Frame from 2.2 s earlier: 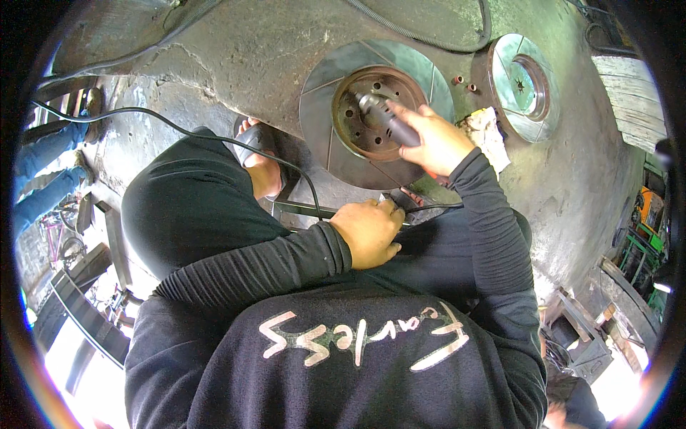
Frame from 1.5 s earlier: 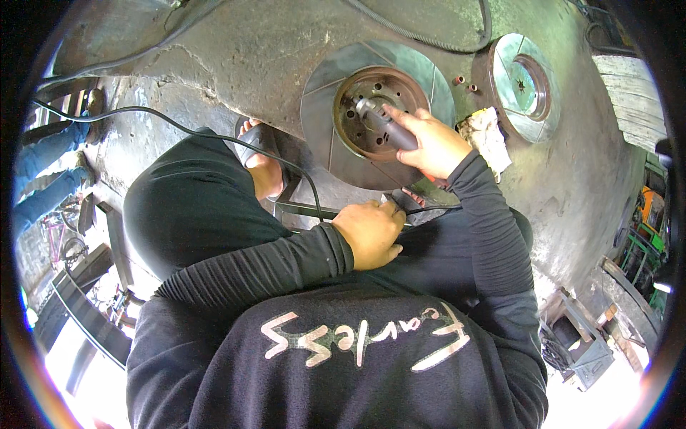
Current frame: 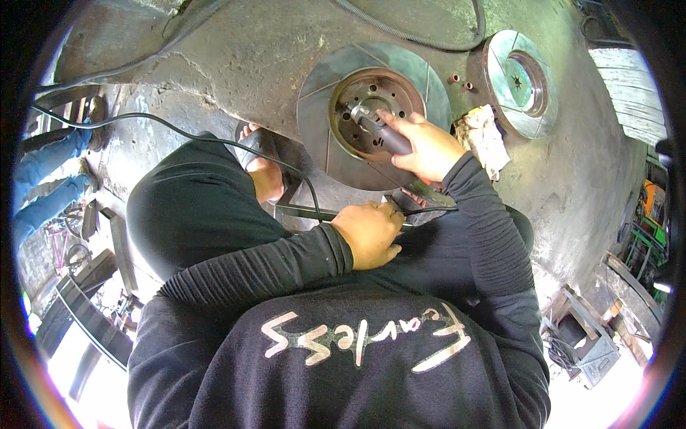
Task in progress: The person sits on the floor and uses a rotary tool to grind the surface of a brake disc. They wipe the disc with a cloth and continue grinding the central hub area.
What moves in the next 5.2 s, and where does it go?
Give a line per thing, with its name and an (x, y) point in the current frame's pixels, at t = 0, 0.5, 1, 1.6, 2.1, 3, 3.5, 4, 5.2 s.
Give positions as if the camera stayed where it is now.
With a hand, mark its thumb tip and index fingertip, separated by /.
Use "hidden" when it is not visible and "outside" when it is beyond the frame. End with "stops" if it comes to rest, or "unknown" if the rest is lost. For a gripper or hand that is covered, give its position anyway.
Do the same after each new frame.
corded rotary grinder: (391, 136) (404, 124) (394, 139) (394, 140) (400, 131) (404, 131) (405, 133) (399, 142) (402, 137)
right hand: (397, 156)/(381, 110) (405, 147)/(397, 98) (403, 160)/(388, 111) (402, 162)/(384, 115) (406, 155)/(393, 106) (409, 157)/(396, 109) stops

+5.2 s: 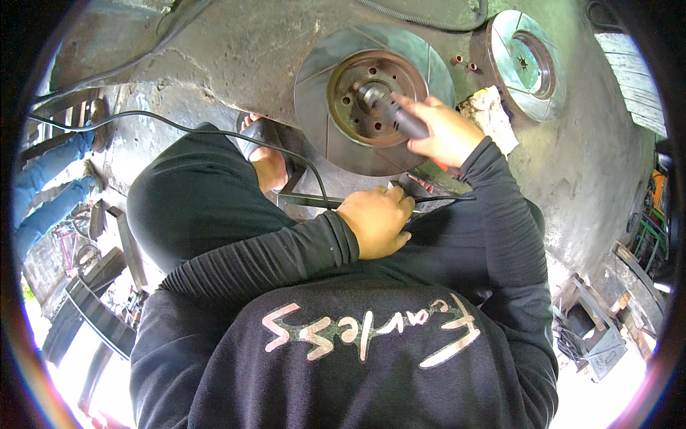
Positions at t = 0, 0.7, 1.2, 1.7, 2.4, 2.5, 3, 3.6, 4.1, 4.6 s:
right hand: (415, 144)/(398, 96) (413, 140)/(394, 93) (412, 146)/(394, 97) (416, 139)/(402, 89) (415, 143)/(399, 92) (411, 146)/(394, 96) (412, 132)/(402, 85) (405, 142)/(390, 91) (408, 139)/(393, 89) (404, 132)/(399, 85)

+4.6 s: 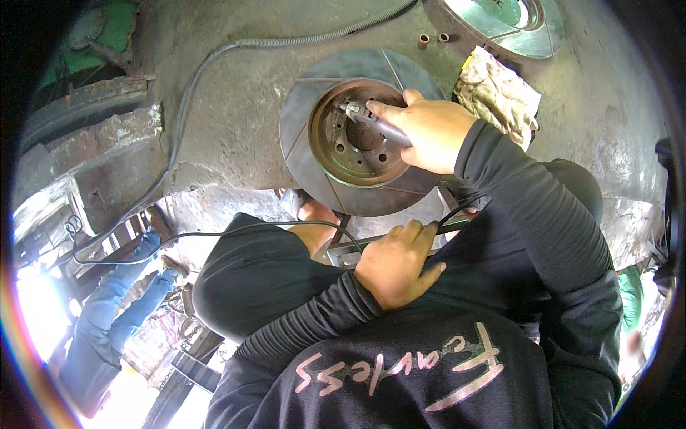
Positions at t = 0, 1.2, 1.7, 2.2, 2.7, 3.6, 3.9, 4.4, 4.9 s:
corded rotary grinder: (393, 131) (391, 132) (389, 131) (384, 138) (386, 132) (398, 132) (394, 123) (399, 126) (391, 111)
left hand: (439, 268)/(432, 227) (439, 266)/(430, 226) (432, 270)/(417, 242) (425, 274)/(412, 240) (424, 273)/(409, 240) (436, 264)/(428, 209) (447, 268)/(444, 210) (452, 269)/(455, 222) (454, 268)/(458, 224)
right hand: (407, 153)/(378, 106) (409, 152)/(374, 107) (406, 153)/(373, 110) (395, 155)/(364, 116) (392, 144)/(368, 112) (413, 143)/(356, 130) (415, 131)/(356, 125) (423, 127)/(366, 134) (398, 114)/(358, 126)

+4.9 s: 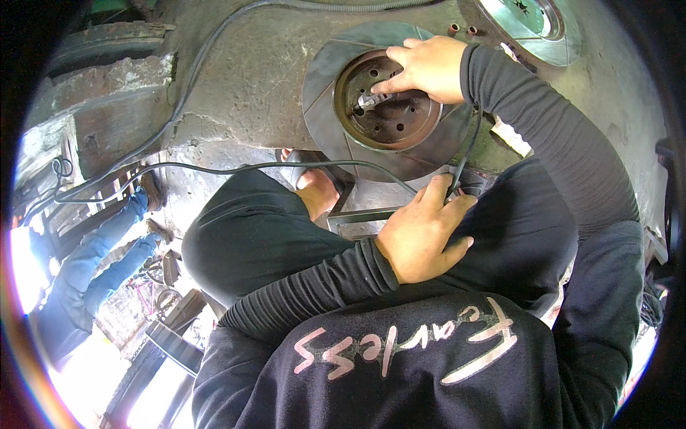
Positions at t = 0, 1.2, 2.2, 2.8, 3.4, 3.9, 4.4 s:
right hand: (422, 89)/(381, 94) (404, 86)/(378, 90) (419, 91)/(380, 91) (424, 97)/(381, 94) (425, 90)/(385, 83) (427, 100)/(384, 96) (427, 96)/(382, 90)

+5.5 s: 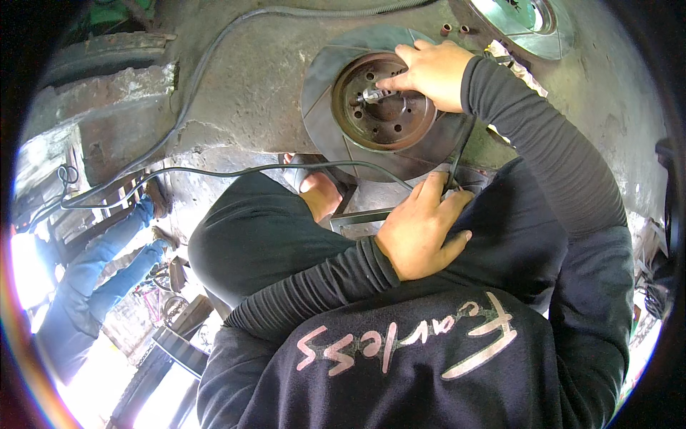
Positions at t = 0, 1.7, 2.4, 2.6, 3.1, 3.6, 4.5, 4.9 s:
corded rotary grinder: (418, 85) (419, 90) (419, 93) (422, 89) (425, 84) (428, 85) stops
right hand: (428, 89)/(383, 86) (428, 92)/(384, 90) (427, 96)/(389, 89) (427, 92)/(391, 87) (429, 90)/(394, 84) (437, 90)/(394, 84) (427, 98)/(393, 92) (420, 100)/(392, 94)

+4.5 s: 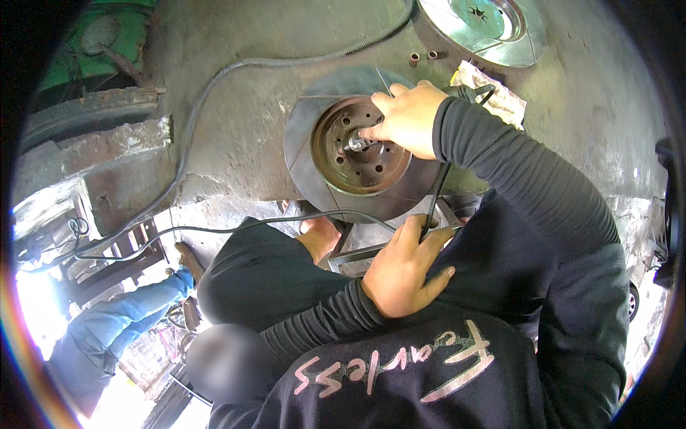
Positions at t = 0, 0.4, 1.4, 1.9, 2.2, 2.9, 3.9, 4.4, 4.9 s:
right hand: (402, 135)/(370, 133) (395, 139)/(369, 136) (391, 140)/(370, 136) (388, 140)/(368, 136) (388, 138)/(368, 135) (387, 133)/(364, 129) (384, 129)/(362, 126) (384, 130)/(361, 126) (394, 133)/(368, 130)

